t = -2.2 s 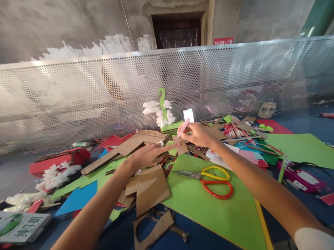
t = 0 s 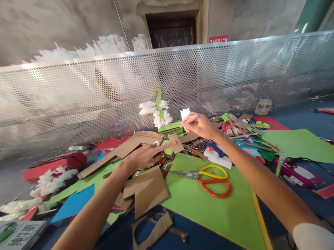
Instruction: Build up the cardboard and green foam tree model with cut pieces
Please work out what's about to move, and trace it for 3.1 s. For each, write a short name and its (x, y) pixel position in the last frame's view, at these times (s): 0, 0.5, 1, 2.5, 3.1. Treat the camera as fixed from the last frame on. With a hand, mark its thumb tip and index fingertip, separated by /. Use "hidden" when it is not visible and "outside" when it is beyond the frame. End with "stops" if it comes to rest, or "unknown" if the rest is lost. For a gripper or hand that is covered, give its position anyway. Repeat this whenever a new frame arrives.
small brown cardboard piece: (176, 144) (177, 143) (187, 133) (177, 170) (157, 156)
pink pen: (190, 120) (183, 132) (196, 120) (190, 153) hidden
left hand: (158, 153)/(172, 144) (158, 154)/(172, 142) (156, 154)/(162, 133) (181, 172)/(171, 177) (164, 155)/(160, 156)
right hand: (183, 126)/(183, 128) (174, 139)/(175, 135) (185, 127)/(188, 121) (182, 162)/(182, 154) (194, 178)/(190, 168)

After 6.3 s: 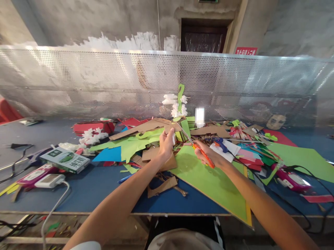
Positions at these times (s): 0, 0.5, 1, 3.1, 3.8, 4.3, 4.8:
small brown cardboard piece: (170, 129) (169, 128) (170, 129) hidden (180, 139) stops
scissors with red and yellow handles: (197, 148) (197, 148) (197, 148) (207, 146) (204, 149) stops
right hand: (192, 148)/(189, 147) (192, 149)/(189, 149) (191, 148)/(188, 148) (201, 148)/(199, 146) (196, 153)/(196, 153) (198, 150)/(197, 153) (195, 150)/(195, 154)

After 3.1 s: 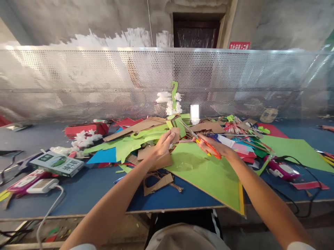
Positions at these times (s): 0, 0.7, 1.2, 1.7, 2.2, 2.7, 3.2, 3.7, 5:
small brown cardboard piece: hidden (175, 137) (175, 135) (174, 137) (173, 137) (172, 136) (180, 138) (190, 124) (189, 132)
scissors with red and yellow handles: (200, 142) (197, 145) (198, 145) (197, 145) (195, 145) (202, 143) (199, 158) stops
right hand: (195, 144)/(193, 143) (190, 150)/(191, 149) (192, 147)/(192, 149) (189, 146)/(190, 150) (187, 145)/(188, 149) (194, 145)/(200, 148) (186, 140)/(186, 136) (189, 121)/(191, 120) (191, 136)/(186, 134)

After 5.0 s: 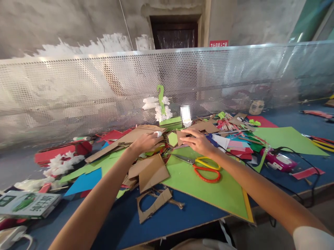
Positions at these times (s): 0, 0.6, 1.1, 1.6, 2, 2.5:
right hand: (185, 141)/(179, 141) (183, 143)/(178, 140) (187, 139)/(178, 139) (187, 141)/(179, 136) (185, 141)/(179, 138) (186, 137)/(182, 133)

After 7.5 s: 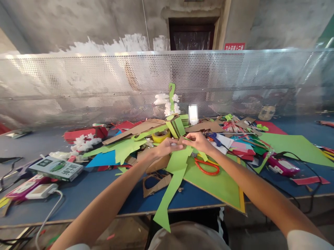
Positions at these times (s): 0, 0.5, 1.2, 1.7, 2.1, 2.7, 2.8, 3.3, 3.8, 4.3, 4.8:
small brown cardboard piece: (181, 143) (181, 144) (182, 142) (180, 145) (180, 146) (180, 143) (180, 143) (180, 143) (176, 146) (175, 149) (174, 146)
long green foam offcut: (177, 169) (177, 169) (179, 169) (180, 170) (180, 170) (180, 169) (181, 168) (181, 167) (194, 168) (200, 156) (195, 149)
right hand: (181, 142)/(185, 143) (182, 142)/(184, 143) (182, 141)/(184, 142) (181, 147)/(182, 147) (181, 145)/(183, 145) (181, 144)/(182, 141) (181, 143)/(182, 140) (182, 144)/(183, 140) (179, 147)/(179, 142) (177, 148)/(172, 144) (177, 144)/(172, 138)

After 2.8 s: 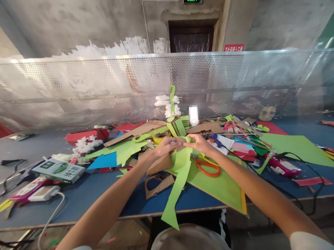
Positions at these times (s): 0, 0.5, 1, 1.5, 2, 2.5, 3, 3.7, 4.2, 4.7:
small brown cardboard piece: (181, 144) (180, 144) (177, 147) (176, 150) (175, 147) (174, 146) (174, 144) (173, 144) (172, 143) (168, 139)
long green foam offcut: (182, 169) (183, 168) (195, 169) (201, 157) (196, 150) (192, 146) (192, 146) (190, 145) (186, 140) (178, 134)
left hand: (183, 144)/(176, 149) (183, 144)/(178, 150) (179, 148)/(170, 151) (178, 151)/(164, 151) (178, 148)/(172, 154) (179, 145)/(170, 151) (178, 145)/(174, 151) (178, 145)/(173, 151) (175, 143)/(168, 149) (170, 136)/(169, 140)
right hand: (182, 144)/(183, 141) (182, 145)/(183, 140) (180, 148)/(180, 143) (178, 149)/(173, 145) (178, 145)/(173, 139) (178, 144)/(171, 137) (178, 145)/(171, 137) (179, 145)/(170, 137) (172, 135)/(167, 130) (205, 179)/(199, 163)

